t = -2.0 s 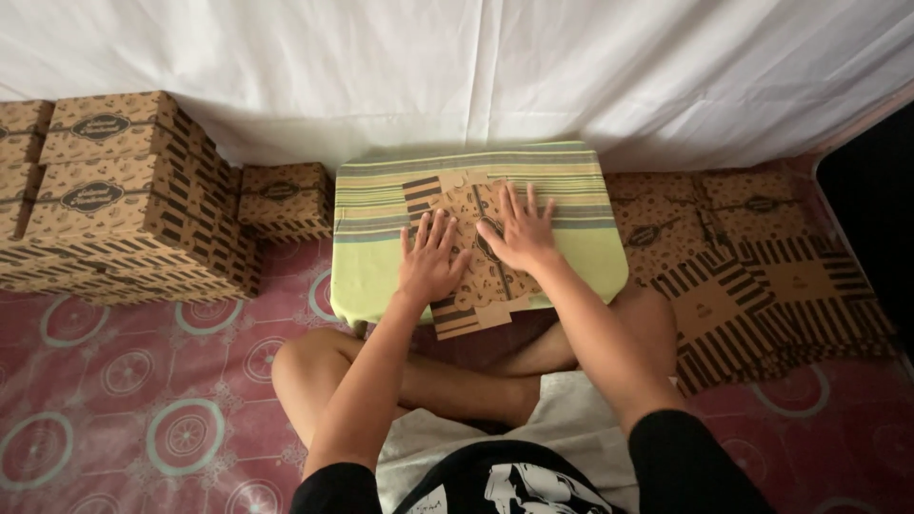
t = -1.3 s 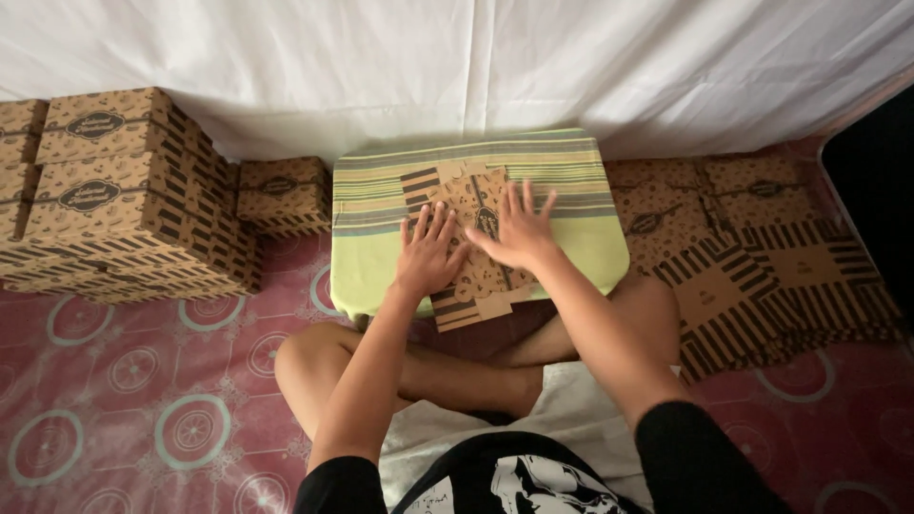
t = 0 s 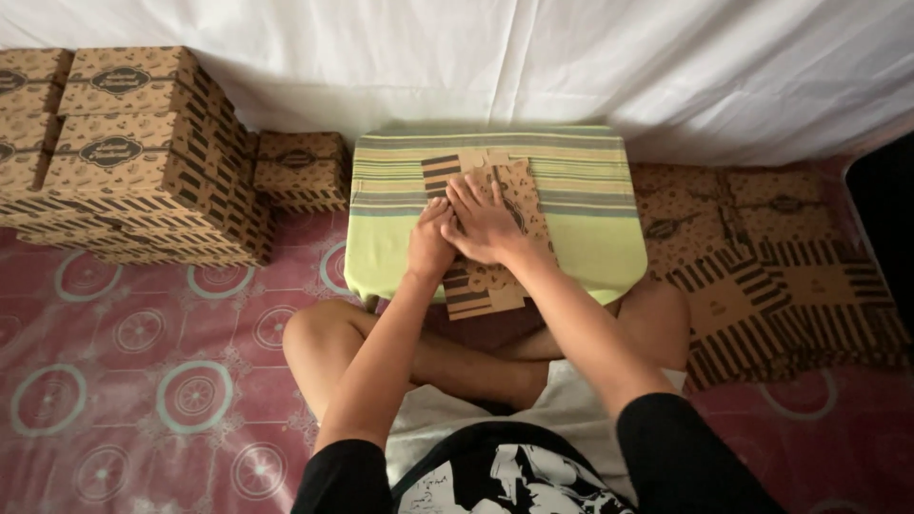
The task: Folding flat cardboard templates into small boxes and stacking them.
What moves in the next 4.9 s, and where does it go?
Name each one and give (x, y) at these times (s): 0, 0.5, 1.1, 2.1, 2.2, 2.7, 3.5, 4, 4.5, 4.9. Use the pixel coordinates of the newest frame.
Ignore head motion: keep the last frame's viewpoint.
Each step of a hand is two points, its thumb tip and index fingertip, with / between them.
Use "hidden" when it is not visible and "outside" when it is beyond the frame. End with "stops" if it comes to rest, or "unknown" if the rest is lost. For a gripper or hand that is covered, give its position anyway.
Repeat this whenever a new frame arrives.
right hand: (437, 228)/(449, 192) (450, 328)/(474, 266) (471, 192)/(512, 165) (497, 293)/(545, 259) (498, 271)/(545, 241) (493, 300)/(540, 263) (484, 202)/(524, 171) (438, 237)/(451, 190) (444, 260)/(455, 210) (484, 299)/(500, 249)

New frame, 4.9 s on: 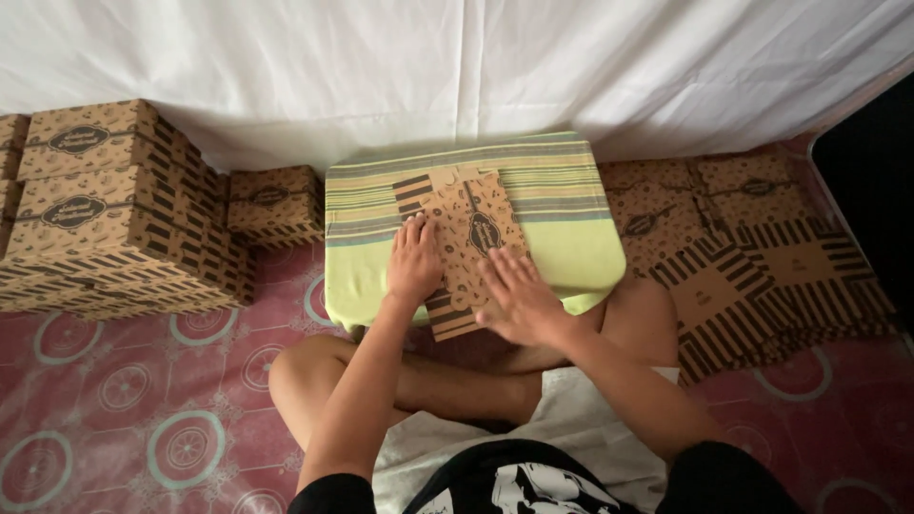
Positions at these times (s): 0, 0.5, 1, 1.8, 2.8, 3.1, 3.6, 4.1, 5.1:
right hand: (470, 315)/(481, 263) (452, 206)/(487, 174) (482, 293)/(527, 253) (428, 353)/(453, 296) (416, 239)/(427, 201) (421, 267)/(430, 225) (464, 374)/(465, 304) (459, 333)/(504, 280) (486, 306)/(521, 263)

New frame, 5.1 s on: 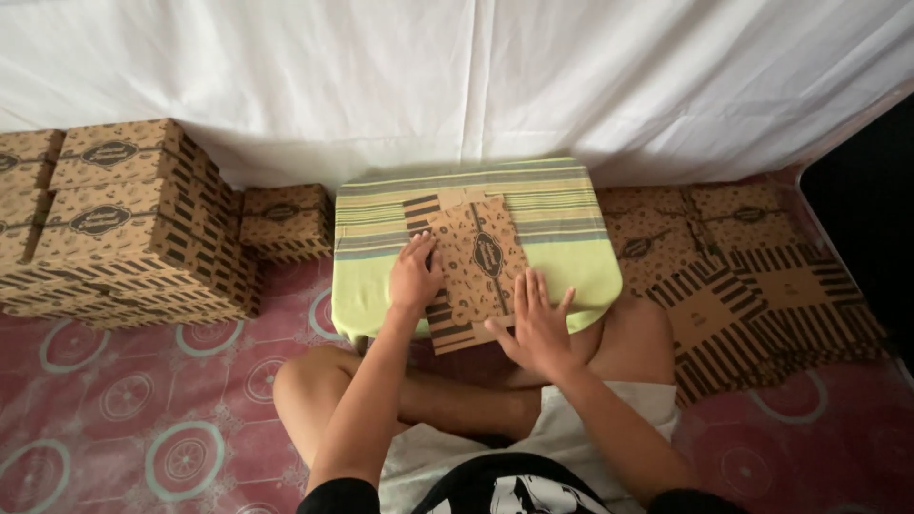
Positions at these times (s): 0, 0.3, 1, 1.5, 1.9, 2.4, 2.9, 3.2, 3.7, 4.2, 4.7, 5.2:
brown printed cardboard box template: (468, 266) (464, 264) (464, 270) (490, 263) (537, 248) (526, 245) stops
left hand: (438, 255)/(434, 237) (422, 249)/(406, 213) (445, 294)/(418, 255) (471, 340)/(466, 304) (415, 314)/(433, 290) (435, 303)/(422, 292) (432, 291)/(430, 277) (426, 287)/(428, 275) (422, 284)/(426, 274) (420, 278)/(424, 271) (420, 277)/(413, 258) (421, 277)/(418, 261)
right hand: (486, 322)/(520, 280) (458, 254)/(490, 213) (474, 324)/(485, 264) (540, 266)/(542, 265) (618, 285)/(667, 269) (503, 354)/(510, 316) (469, 302)/(516, 270) (455, 306)/(510, 266) (389, 331)/(440, 278) (417, 415)/(418, 380) (474, 274)/(516, 239) (433, 284)/(484, 253)

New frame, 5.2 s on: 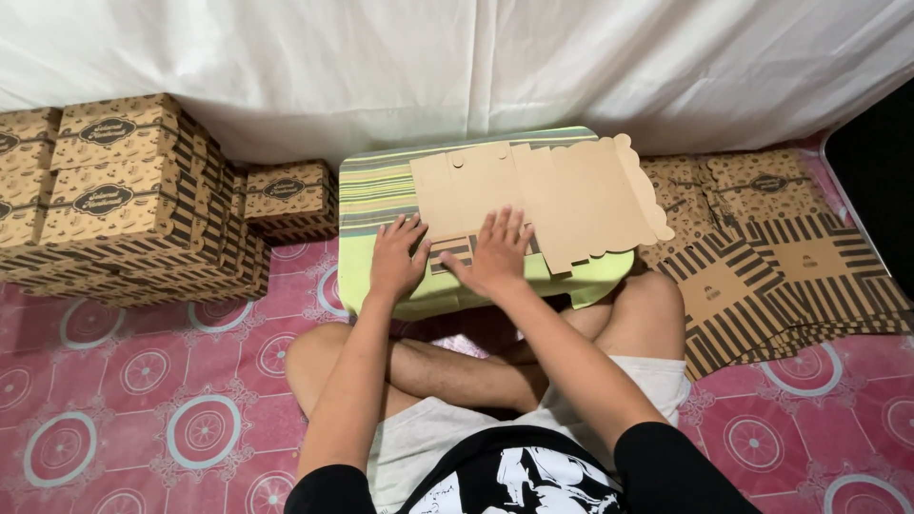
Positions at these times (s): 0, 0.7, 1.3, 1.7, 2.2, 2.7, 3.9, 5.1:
right hand: (442, 249)/(493, 216) (422, 387)/(414, 324) (475, 234)/(522, 199) (432, 258)/(478, 213) (402, 305)/(433, 239) (469, 281)/(481, 245) (404, 289)/(443, 232) (469, 231)/(516, 199)

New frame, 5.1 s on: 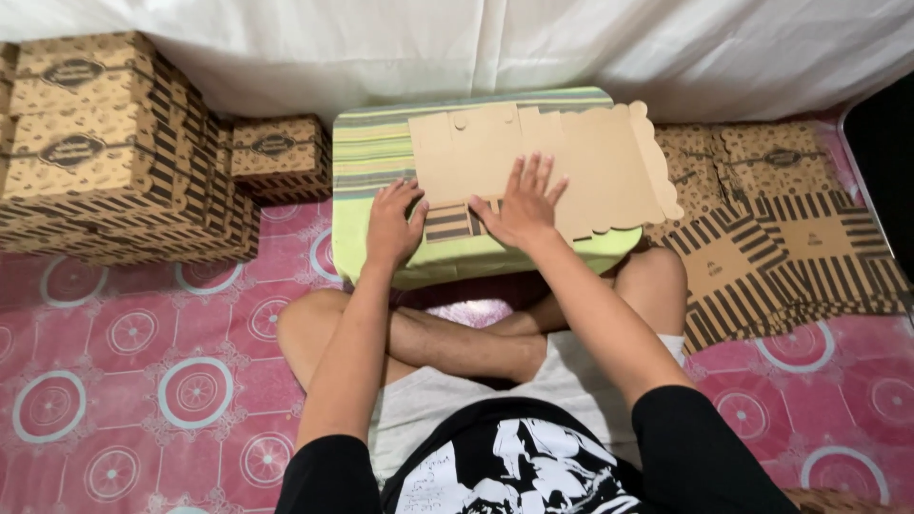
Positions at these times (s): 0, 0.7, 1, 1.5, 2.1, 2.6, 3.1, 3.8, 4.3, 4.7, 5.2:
brown printed cardboard box template: (538, 171) (536, 173) (537, 174) (538, 177) (541, 178) (539, 178) (528, 174) (501, 164) stops
left hand: (428, 204)/(424, 193) (420, 201)/(423, 193) (416, 196)/(423, 191) (391, 188)/(424, 190) (439, 218)/(433, 216) (436, 222)/(426, 214) (431, 198)/(394, 169) (420, 213)/(432, 193) (507, 246)/(482, 200) stops
right hand: (471, 196)/(520, 162) (418, 229)/(455, 179) (401, 252)/(432, 194) (401, 294)/(411, 225) (416, 288)/(406, 260) (526, 292)/(539, 261) (493, 270)/(527, 222) (653, 209)/(588, 174) (624, 238)/(599, 199) (542, 273)/(568, 232) (635, 258)/(637, 226)

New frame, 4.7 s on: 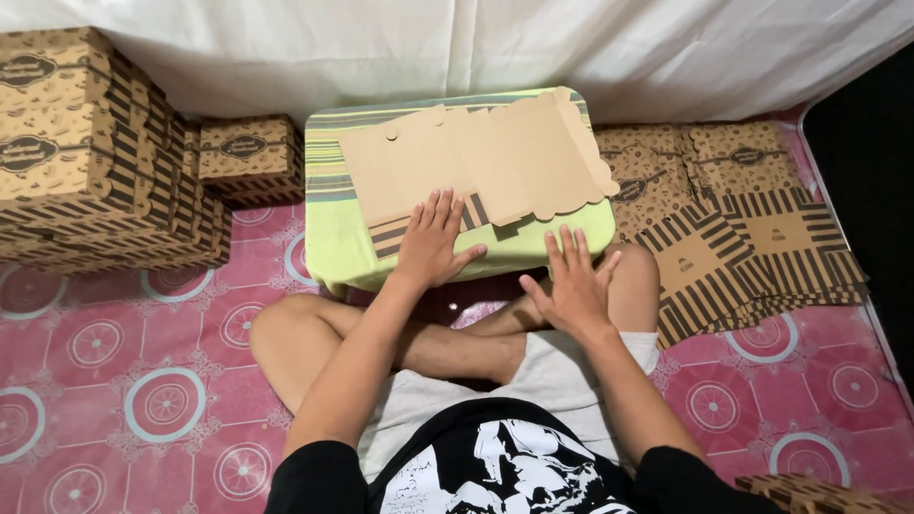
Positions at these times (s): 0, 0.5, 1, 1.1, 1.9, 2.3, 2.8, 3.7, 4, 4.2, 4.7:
left hand: (486, 249)/(458, 201) (484, 249)/(460, 203) (461, 217)/(447, 189) (461, 215)/(446, 187) stops
right hand: (522, 277)/(547, 236) (612, 262)/(614, 230) (531, 291)/(533, 240) (487, 280)/(512, 226) (451, 257)/(489, 195) (456, 260)/(487, 200) (456, 260)/(491, 198) (460, 281)/(483, 201) (455, 268)/(477, 184) (463, 291)/(484, 204) (463, 296)/(485, 213)

